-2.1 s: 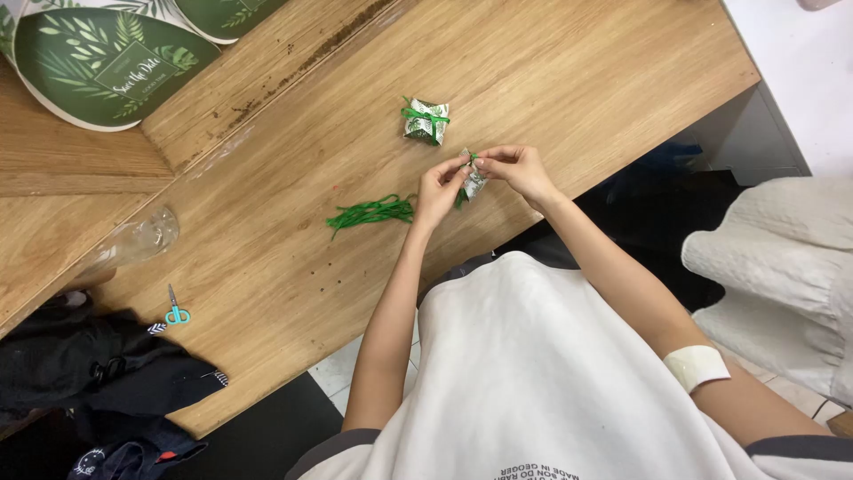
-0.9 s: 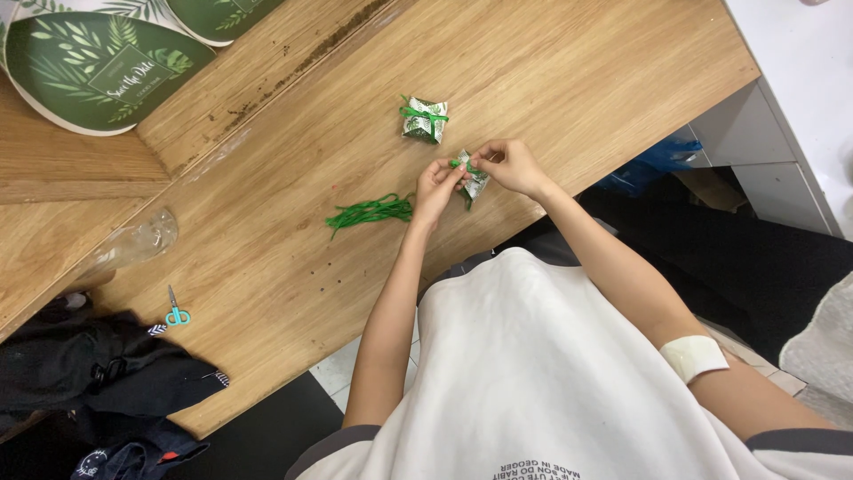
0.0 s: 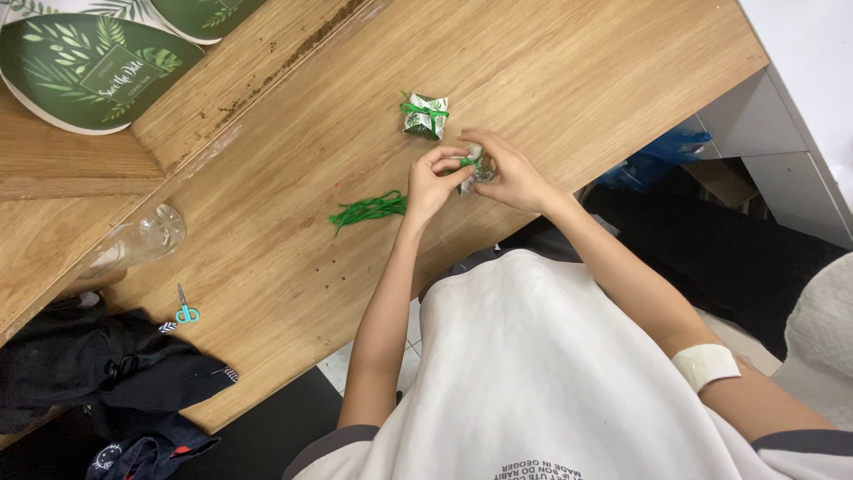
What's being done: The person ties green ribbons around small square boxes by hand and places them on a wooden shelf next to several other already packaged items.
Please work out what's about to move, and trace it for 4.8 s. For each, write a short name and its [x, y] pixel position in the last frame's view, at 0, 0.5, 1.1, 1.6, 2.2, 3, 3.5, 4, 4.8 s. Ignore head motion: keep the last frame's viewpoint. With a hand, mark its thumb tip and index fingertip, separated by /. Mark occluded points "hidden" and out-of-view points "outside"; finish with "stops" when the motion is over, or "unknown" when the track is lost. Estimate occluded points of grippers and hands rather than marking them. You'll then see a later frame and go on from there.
leaf-patterned gift box: [476, 168] [474, 189] [477, 193] [482, 173] [486, 174] [477, 160] [472, 140] stops
green ribbon: [469, 163] [465, 165] [468, 170] [482, 167] [486, 171] [476, 156] [468, 134] stops
left hand: [471, 170]/[467, 156] [461, 165]/[453, 150] [465, 169]/[458, 156] [468, 177]/[467, 167] [471, 193]/[449, 165] [471, 184]/[455, 159] [500, 121]/[512, 71] unknown
right hand: [471, 184]/[460, 136] [476, 162]/[468, 159] [478, 169]/[472, 168] [495, 161]/[497, 155] [498, 191]/[496, 133] [474, 181]/[486, 116] [545, 89]/[488, 46] unknown

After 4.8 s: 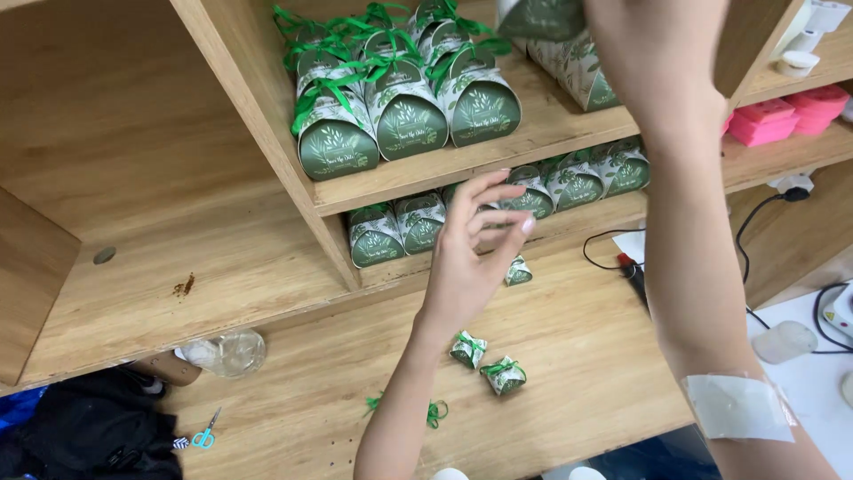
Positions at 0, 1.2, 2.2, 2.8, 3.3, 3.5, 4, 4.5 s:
leaf-patterned gift box: hidden [477, 397] [472, 379] [476, 380] [479, 375] [479, 370] [482, 354] [482, 354]
green ribbon: hidden hidden [496, 423] [492, 396] [485, 392] [485, 389] [491, 391] [494, 387]
left hand: [527, 228]/[510, 183] [390, 412]/[376, 402] [479, 415]/[473, 409] [468, 401]/[470, 378] [478, 394]/[477, 383] [476, 392]/[472, 388] [440, 377]/[443, 385] [439, 360]/[445, 369]

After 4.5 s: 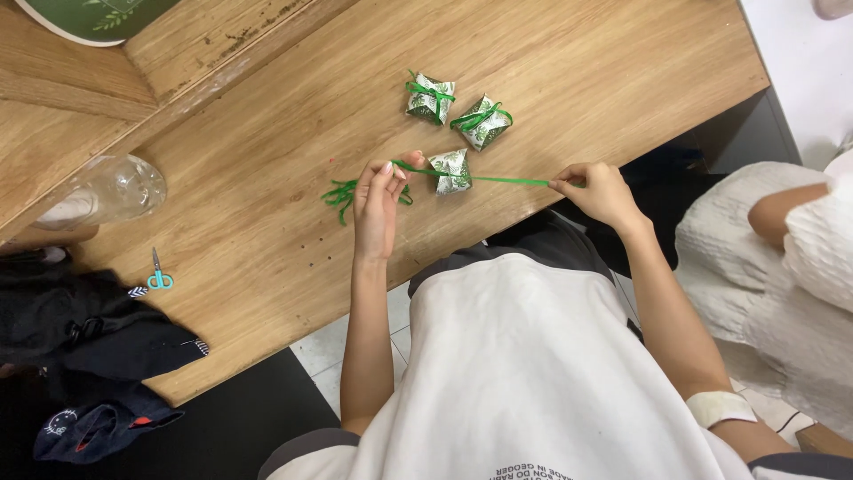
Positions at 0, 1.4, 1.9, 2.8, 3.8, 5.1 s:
green ribbon: [473, 177] [487, 150] [447, 153] [460, 170] [438, 152] [442, 180]
left hand: [387, 166]/[399, 178] [483, 158]/[482, 148] [436, 152]/[446, 145] [464, 181]/[468, 184] [452, 185]/[449, 175] [414, 254]/[411, 257]
right hand: [552, 185]/[557, 185] [483, 131]/[481, 103] [476, 137]/[473, 140] [448, 152]/[442, 159] [443, 145]/[437, 150] [469, 80]/[473, 86]

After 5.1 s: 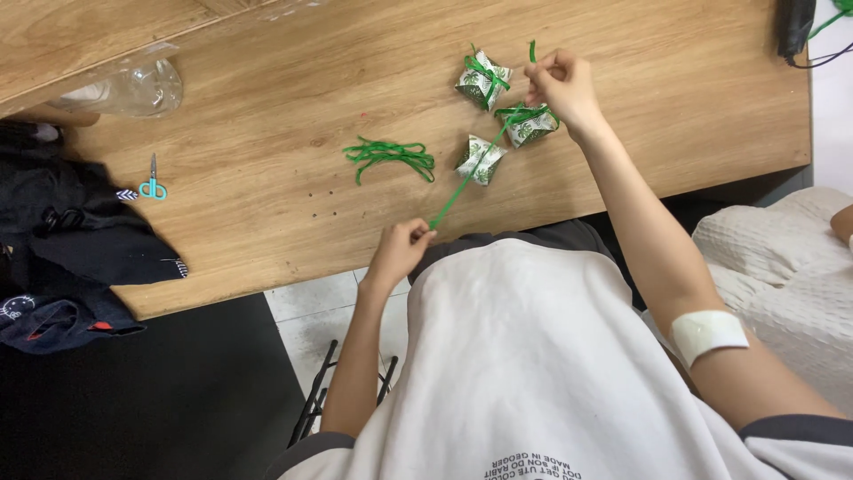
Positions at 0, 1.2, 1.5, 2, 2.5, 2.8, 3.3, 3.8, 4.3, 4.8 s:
leaf-patterned gift box: [480, 160] [481, 172] [478, 173] [478, 176] [489, 179] [487, 174] [513, 192] [503, 192] [484, 172] [487, 181]
green ribbon: [478, 163] [485, 174] [479, 177] [479, 172] [484, 171] [489, 171] [499, 170] [489, 171] [492, 164] [497, 172]
left hand: [434, 231]/[430, 234] [474, 185]/[465, 174] [464, 191]/[452, 183] [463, 165]/[470, 164] [478, 162]/[467, 155] [478, 157]/[484, 151] [496, 174]/[503, 171] [484, 168]/[490, 165] [484, 165]/[483, 165] [490, 172]/[485, 156]
right hand: [530, 65]/[532, 73] [497, 182]/[498, 163] [503, 184]/[503, 173] [495, 159]/[488, 156] [500, 162]/[495, 160] [513, 159]/[507, 156] [511, 158]/[502, 155] [501, 169]/[496, 166] [504, 165]/[506, 160] [493, 187]/[489, 147]

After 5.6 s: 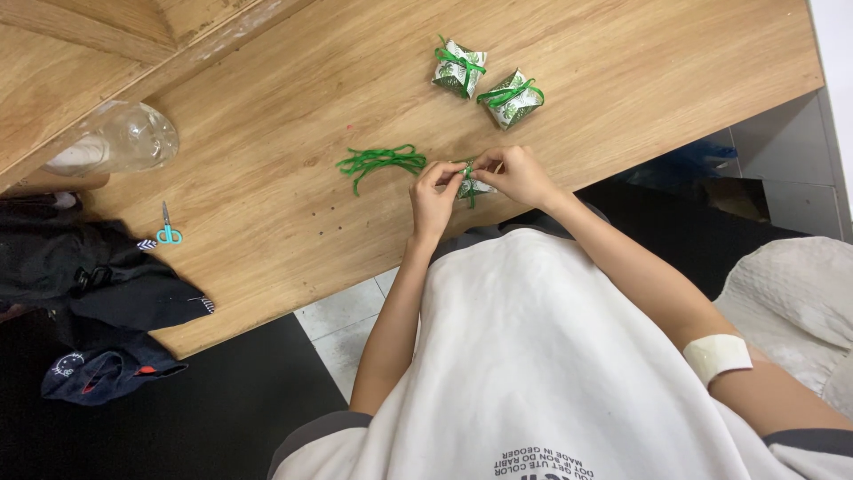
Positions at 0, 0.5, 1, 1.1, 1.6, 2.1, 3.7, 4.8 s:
leaf-patterned gift box: [510, 99] [510, 99] [510, 99] [510, 99] [510, 99] [510, 99] [510, 99] [528, 147]
leaf-patterned gift box: [473, 181] [467, 178] [464, 180] [466, 181] [502, 154] [602, 67] hidden hidden
green ribbon: [509, 93] [509, 93] [509, 93] [509, 93] [509, 93] [509, 93] [509, 93] [524, 137]
green ribbon: [469, 176] [471, 179] [466, 180] [468, 178] [503, 125] outside hidden hidden
left hand: [460, 173]/[461, 164] [452, 186]/[452, 180] [460, 213]/[440, 157] [460, 213]/[445, 155] [490, 195]/[459, 105] [571, 170]/outside outside/[660, 405] [520, 169]/[497, 124]
right hand: [474, 175]/[474, 168] [493, 180]/[499, 174] [498, 187]/[494, 157] [494, 198]/[486, 154] [536, 201]/[509, 86] [681, 197]/outside unknown

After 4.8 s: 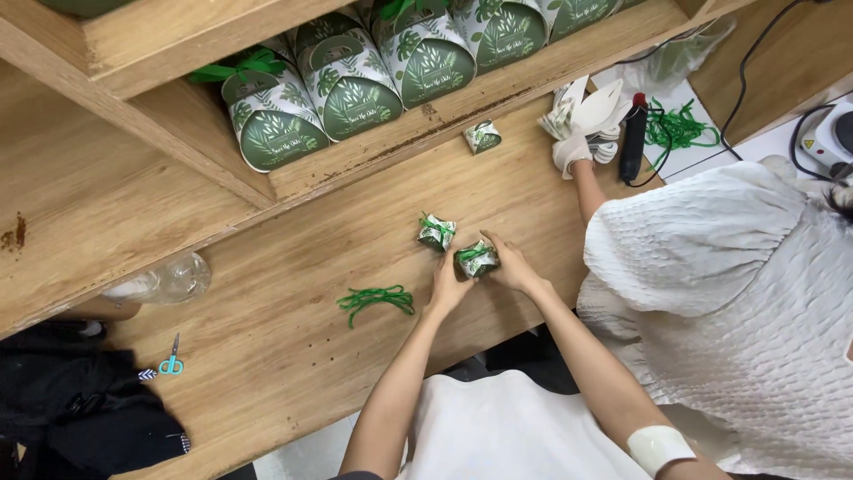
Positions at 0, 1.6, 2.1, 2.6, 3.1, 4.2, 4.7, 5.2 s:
leaf-patterned gift box with green bow: [436, 232] [436, 232] [436, 232] [436, 232] [442, 219] outside hidden hidden
leaf-patterned gift box: [476, 260] hidden outside outside outside outside hidden hidden
left hand: [475, 278]/[453, 244] [505, 201]/[468, 119] [472, 211]/[442, 145] [377, 248]/[363, 225] [384, 339]/[379, 333] [623, 249]/[546, 122] [542, 211]/[501, 120] [483, 207]/[454, 153]

